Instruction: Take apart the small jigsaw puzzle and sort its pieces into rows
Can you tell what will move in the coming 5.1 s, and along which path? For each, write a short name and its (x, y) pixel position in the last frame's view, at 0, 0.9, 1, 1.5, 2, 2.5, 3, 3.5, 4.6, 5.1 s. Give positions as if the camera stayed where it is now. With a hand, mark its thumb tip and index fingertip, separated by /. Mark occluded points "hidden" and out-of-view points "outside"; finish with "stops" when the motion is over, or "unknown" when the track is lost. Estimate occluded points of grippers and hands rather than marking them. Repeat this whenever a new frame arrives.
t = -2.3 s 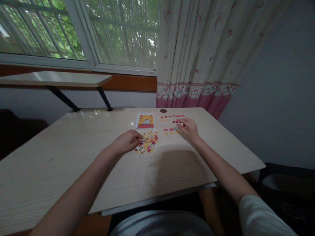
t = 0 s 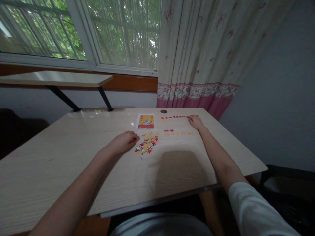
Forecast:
yellow puzzle piece: hidden hidden hidden (136, 141) (135, 141) (135, 141) (150, 142) (155, 144) (168, 130) (169, 128)
left hand: (136, 141)/(139, 142) (139, 141)/(132, 142) (139, 141)/(131, 142) (134, 141)/(132, 142) (135, 143)/(134, 144) (134, 144)/(134, 142) (151, 145)/(148, 136) (155, 146)/(151, 138) (140, 140)/(139, 142) (140, 140)/(139, 142)
right hand: (189, 119)/(187, 117) (168, 127)/(166, 127) (164, 135)/(161, 134) (161, 143)/(160, 144) (161, 144)/(160, 144) (162, 144)/(160, 144) (158, 147)/(156, 138) (157, 148)/(156, 142) (169, 133)/(168, 127) (171, 131)/(170, 126)

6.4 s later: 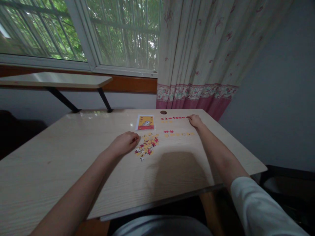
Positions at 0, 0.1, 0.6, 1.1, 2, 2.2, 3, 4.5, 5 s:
dark red puzzle piece: (188, 118) (188, 118) (193, 122) (171, 130) (158, 140) (164, 132) (176, 131) stops
left hand: (140, 140)/(137, 143) (140, 140)/(137, 143) (140, 140)/(137, 142) (151, 143)/(153, 144) (156, 142)/(155, 146) (150, 140)/(150, 143) (140, 140)/(138, 142) (152, 147)/(154, 146) (151, 146)/(153, 145)

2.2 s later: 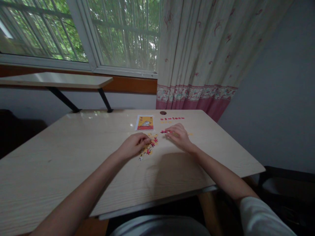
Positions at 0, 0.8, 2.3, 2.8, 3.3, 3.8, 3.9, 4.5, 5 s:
dark red puzzle piece: (163, 132) (176, 131) stops
pinkish-red puzzle piece: hidden (156, 140) (154, 143) (152, 145) (153, 144) (155, 143) (155, 143) (156, 143) (168, 129)
left hand: (149, 141)/(150, 143) (140, 140)/(138, 143) (151, 147)/(154, 146) (150, 147)/(153, 145) (154, 144)/(154, 147) (156, 144)/(155, 148) (155, 145)/(154, 148) (156, 145)/(154, 148) (144, 140)/(144, 141)
right hand: (166, 136)/(165, 132) (176, 132)/(176, 131) (158, 149)/(154, 145) (157, 148)/(155, 145) (159, 142)/(157, 142) (158, 145)/(157, 143) (158, 145)/(157, 141) (159, 145)/(157, 141) (170, 133)/(169, 129)

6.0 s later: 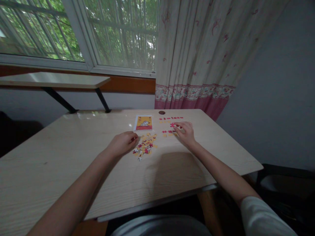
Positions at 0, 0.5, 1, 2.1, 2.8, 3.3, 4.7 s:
pinkish-red puzzle piece: (172, 125) (180, 118) (188, 117) (185, 118) stops
left hand: (139, 139)/(136, 142) (138, 139)/(136, 142) (138, 139)/(135, 142) (138, 139)/(135, 143) (138, 140)/(135, 143) (147, 143)/(146, 144) (149, 144)/(149, 144)
right hand: (174, 128)/(173, 125) (181, 120)/(180, 117) (189, 118)/(189, 117) (189, 120)/(186, 118) (172, 126)/(168, 125) (152, 145)/(149, 141) (151, 146)/(152, 145)

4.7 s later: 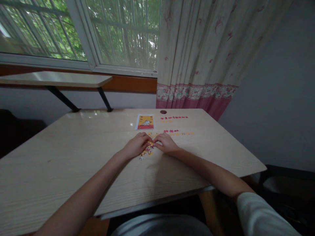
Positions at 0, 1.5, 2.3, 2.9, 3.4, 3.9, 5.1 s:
yellow puzzle piece with a small mark: (152, 142) (157, 137) (172, 124) (174, 120) stops
yellow puzzle piece with a dark red spot: hidden hidden hidden hidden hidden (150, 139) (158, 133)
left hand: (150, 143)/(151, 143) (149, 138)/(148, 135) (146, 142)/(148, 141) (146, 142)/(146, 141) (146, 142)/(146, 142) (149, 142)/(148, 142) (151, 138)/(151, 137)
right hand: (153, 145)/(153, 144) (160, 141)/(159, 136) (174, 128)/(174, 124) (176, 122)/(177, 121) (176, 123)/(176, 121) (163, 136)/(161, 135) (162, 137)/(161, 133)

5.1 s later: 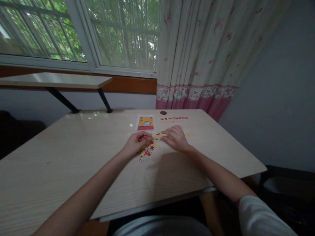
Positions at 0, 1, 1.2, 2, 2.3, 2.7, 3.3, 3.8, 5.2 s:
yellow puzzle piece with a dark red spot: (158, 134) (170, 125) (171, 125) (179, 122) stops
left hand: (151, 139)/(151, 138) (139, 139)/(140, 140) (140, 138)/(140, 140) (140, 138)/(140, 139) (141, 138)/(138, 139) (139, 138)/(139, 139) (136, 139)/(136, 140) (136, 140)/(138, 140) (147, 138)/(148, 139)
right hand: (162, 138)/(161, 134) (173, 129)/(172, 125) (173, 129)/(172, 126) (179, 122)/(181, 122) (178, 122)/(180, 122) (178, 123)/(177, 122) (161, 142)/(159, 141) (160, 145)/(157, 144) (159, 143)/(156, 142)

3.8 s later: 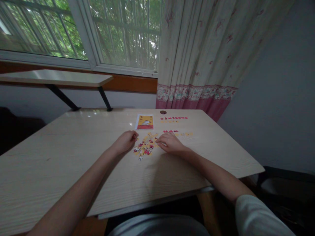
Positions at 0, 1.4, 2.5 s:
left hand: (135, 139)/(137, 138) (146, 137)/(147, 138) (151, 143)/(151, 132)

